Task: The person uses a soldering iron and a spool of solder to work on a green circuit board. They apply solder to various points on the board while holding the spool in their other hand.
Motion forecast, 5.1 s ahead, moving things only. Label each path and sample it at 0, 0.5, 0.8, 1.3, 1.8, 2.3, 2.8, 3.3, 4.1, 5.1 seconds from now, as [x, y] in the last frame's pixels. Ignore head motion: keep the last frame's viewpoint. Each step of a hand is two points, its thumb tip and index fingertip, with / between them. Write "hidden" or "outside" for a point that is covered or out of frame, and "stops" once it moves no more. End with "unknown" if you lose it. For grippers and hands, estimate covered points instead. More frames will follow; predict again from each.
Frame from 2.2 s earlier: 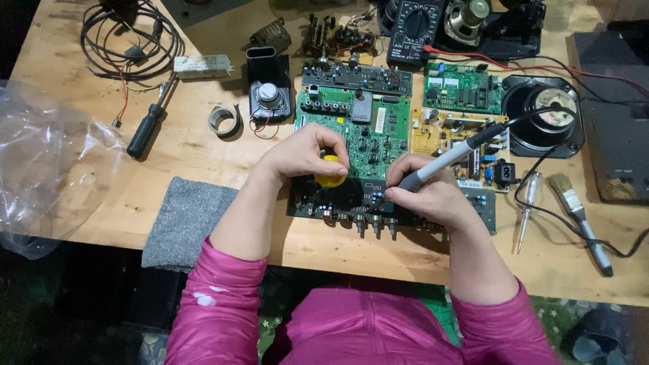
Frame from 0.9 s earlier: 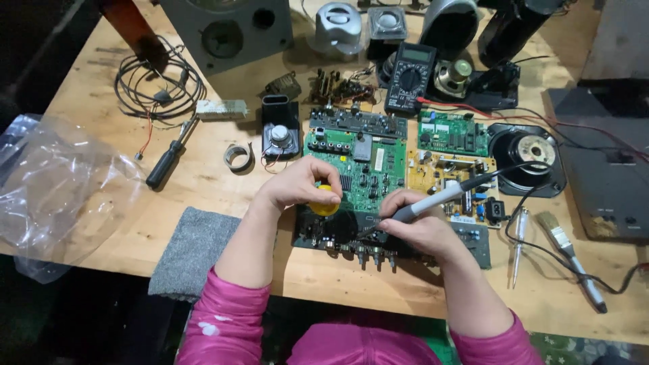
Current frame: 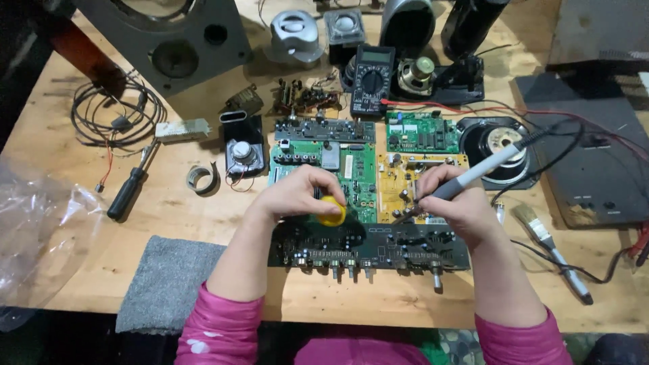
grey and white soldering iron: [475, 173] [429, 193] [426, 196] [492, 179] [469, 178] [468, 175] [473, 176] [469, 176] [469, 176] [464, 192]
yellow solder spool: [331, 211] [318, 220] [320, 220] [350, 212] [351, 211] [354, 210] [353, 209] [354, 210] [353, 212] [346, 214]
left hand: [339, 213]/[341, 205] [332, 221]/[336, 215] [332, 224]/[338, 217] [362, 208]/[364, 199] [364, 206]/[367, 199] [363, 203]/[367, 196] [362, 203]/[367, 196] [362, 204]/[367, 197] [364, 205]/[368, 199] [357, 210]/[363, 205]
right hand: [409, 209]/[421, 198] [379, 229]/[383, 218] [379, 232]/[382, 219] [437, 199]/[452, 191] [417, 207]/[428, 203] [415, 208]/[422, 203] [422, 206]/[428, 201] [419, 210]/[425, 203] [417, 210]/[425, 204] [408, 228]/[410, 219]

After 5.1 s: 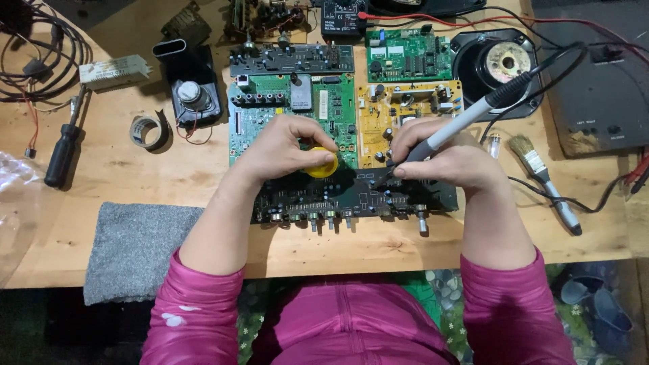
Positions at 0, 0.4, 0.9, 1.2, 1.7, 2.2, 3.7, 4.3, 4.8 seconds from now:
grey and white soldering iron: [456, 125] [463, 131] [473, 126] [474, 120] [460, 122] stops
yellow solder spool: [320, 162] [320, 160] [320, 158] [323, 162] [332, 167] [329, 166] [335, 172] [340, 173] [342, 173]
left hand: [333, 156]/[339, 150] [332, 154]/[336, 147] [335, 150]/[338, 144] [339, 158]/[342, 151] [344, 162]/[349, 157] [343, 160]/[346, 154] [349, 167]/[352, 162] [353, 170]/[356, 165] [353, 168]/[358, 164]
right hand: [391, 172]/[393, 162] [393, 174]/[394, 168] [401, 167]/[401, 162] [403, 166]/[406, 160] [398, 171]/[399, 162] [399, 166]/[401, 159] [402, 177]/[403, 165] stops

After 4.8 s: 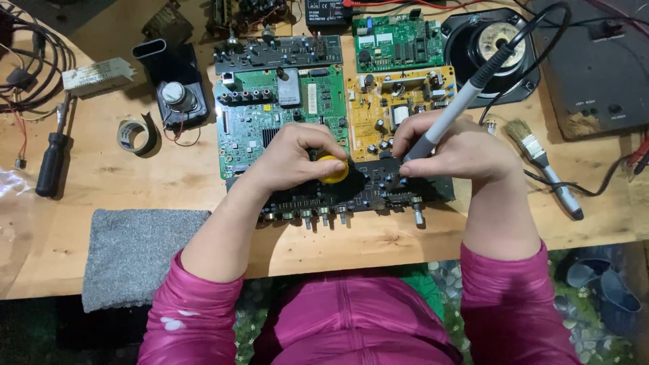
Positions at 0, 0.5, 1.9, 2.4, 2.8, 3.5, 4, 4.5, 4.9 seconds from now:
grey and white soldering iron: [452, 112] [498, 85] [481, 98] [480, 92] [474, 93] [472, 93] [495, 90] stops
yellow solder spool: [333, 169] [328, 161] [335, 161] [355, 158] [341, 152] [348, 157] [353, 156] stops
left hand: [344, 163]/[349, 159] [340, 150]/[344, 144] [345, 150]/[351, 142] [363, 149]/[370, 145] [354, 143]/[361, 139] [359, 149]/[362, 146] [362, 147]/[370, 145] [368, 150]/[375, 146] [367, 154]/[373, 150]
right hand: [398, 170]/[396, 157] [415, 141]/[421, 127] [413, 149]/[415, 138] [406, 150]/[411, 139] [404, 150]/[409, 139] [404, 152]/[408, 141] [424, 148]/[423, 131] stops

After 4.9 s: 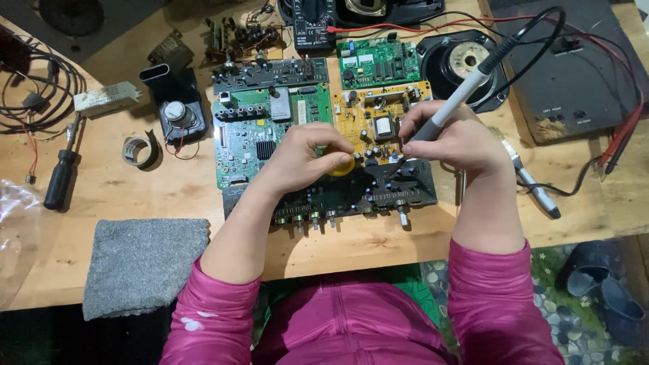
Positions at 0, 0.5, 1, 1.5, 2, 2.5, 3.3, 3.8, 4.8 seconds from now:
grey and white soldering iron: [456, 98] [448, 101] [461, 98] [458, 102] [455, 106] [461, 104] [458, 106] [462, 104] [468, 104]
yellow solder spool: [340, 163] [341, 167] [351, 168] [351, 169] [352, 171] [356, 173] stops
left hand: [350, 158]/[354, 154] [350, 160]/[356, 156] [361, 165]/[366, 160] [362, 165]/[367, 160] [363, 167]/[367, 162] [366, 170]/[369, 166] [365, 170]/[367, 166] [365, 168]/[367, 163] [370, 169]/[371, 165]
right hand: [399, 151]/[398, 138] [397, 156]/[395, 145] [407, 152]/[405, 139] [404, 156]/[403, 142] [408, 156]/[402, 142] [412, 156]/[404, 142] [410, 158]/[404, 143] [410, 155]/[404, 139] [419, 157]/[411, 140]

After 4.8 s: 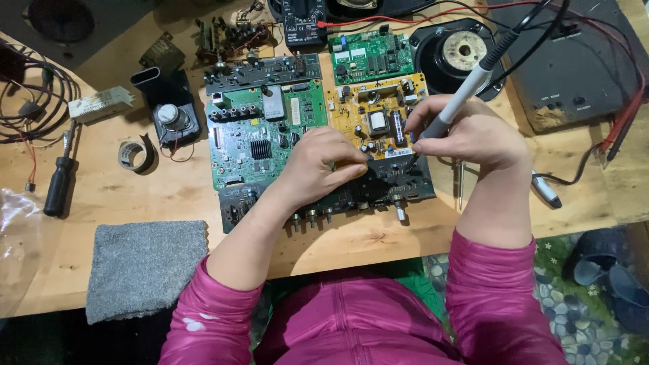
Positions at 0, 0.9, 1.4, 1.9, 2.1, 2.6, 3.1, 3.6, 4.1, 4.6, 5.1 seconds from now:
grey and white soldering iron: [462, 94] [459, 95] [513, 77] [488, 79] [488, 80] [491, 79] [482, 80] [480, 81] [498, 78] [547, 219] [513, 238]
yellow solder spool: [353, 169] [357, 169] [361, 166] [365, 159] [366, 156] [370, 149] [368, 148] [370, 149] [369, 150] [389, 202] [394, 203]
left hand: [365, 165]/[366, 160] [369, 168]/[369, 162] [373, 168]/[371, 162] [381, 169]/[378, 163] [379, 168]/[378, 161] [379, 137]/[384, 131] [376, 137]/[383, 133] [376, 136]/[384, 133] [383, 149]/[380, 147] [402, 209]/[400, 212] [409, 213]/[402, 213]
right hand: [414, 150]/[405, 133] [410, 149]/[401, 134] [442, 126]/[441, 109] [433, 133]/[428, 118] [430, 134]/[427, 118] [435, 135]/[429, 114] [433, 134]/[427, 114] [430, 136]/[424, 117] [439, 134]/[434, 117] [475, 178]/[485, 183] [452, 190]/[461, 195]

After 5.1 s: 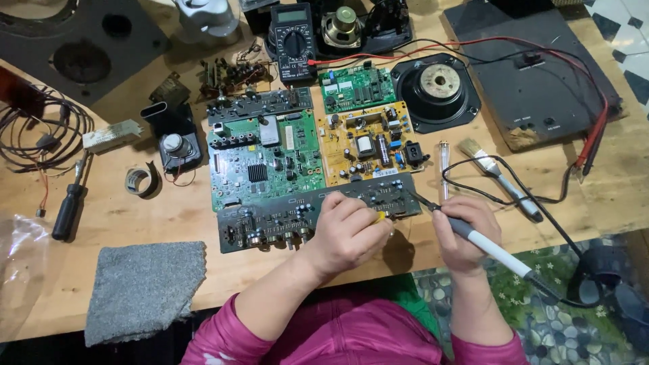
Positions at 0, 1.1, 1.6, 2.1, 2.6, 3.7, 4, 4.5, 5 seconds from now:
grey and white soldering iron: [494, 249] [508, 253] [500, 250] [495, 247] [524, 251] [513, 246] stops
left hand: [392, 227]/[387, 227] [384, 213]/[380, 220] [386, 213]/[380, 218] [380, 205]/[376, 213] [369, 214]/[367, 211] [372, 216]/[370, 214] [370, 215]/[369, 214] [368, 212]/[363, 211] [367, 213]/[362, 211]
right hand: [435, 205]/[443, 211] [445, 207]/[454, 211] [435, 208]/[445, 211] [433, 206]/[444, 208] [456, 212]/[464, 218] [446, 208]/[454, 215] stops

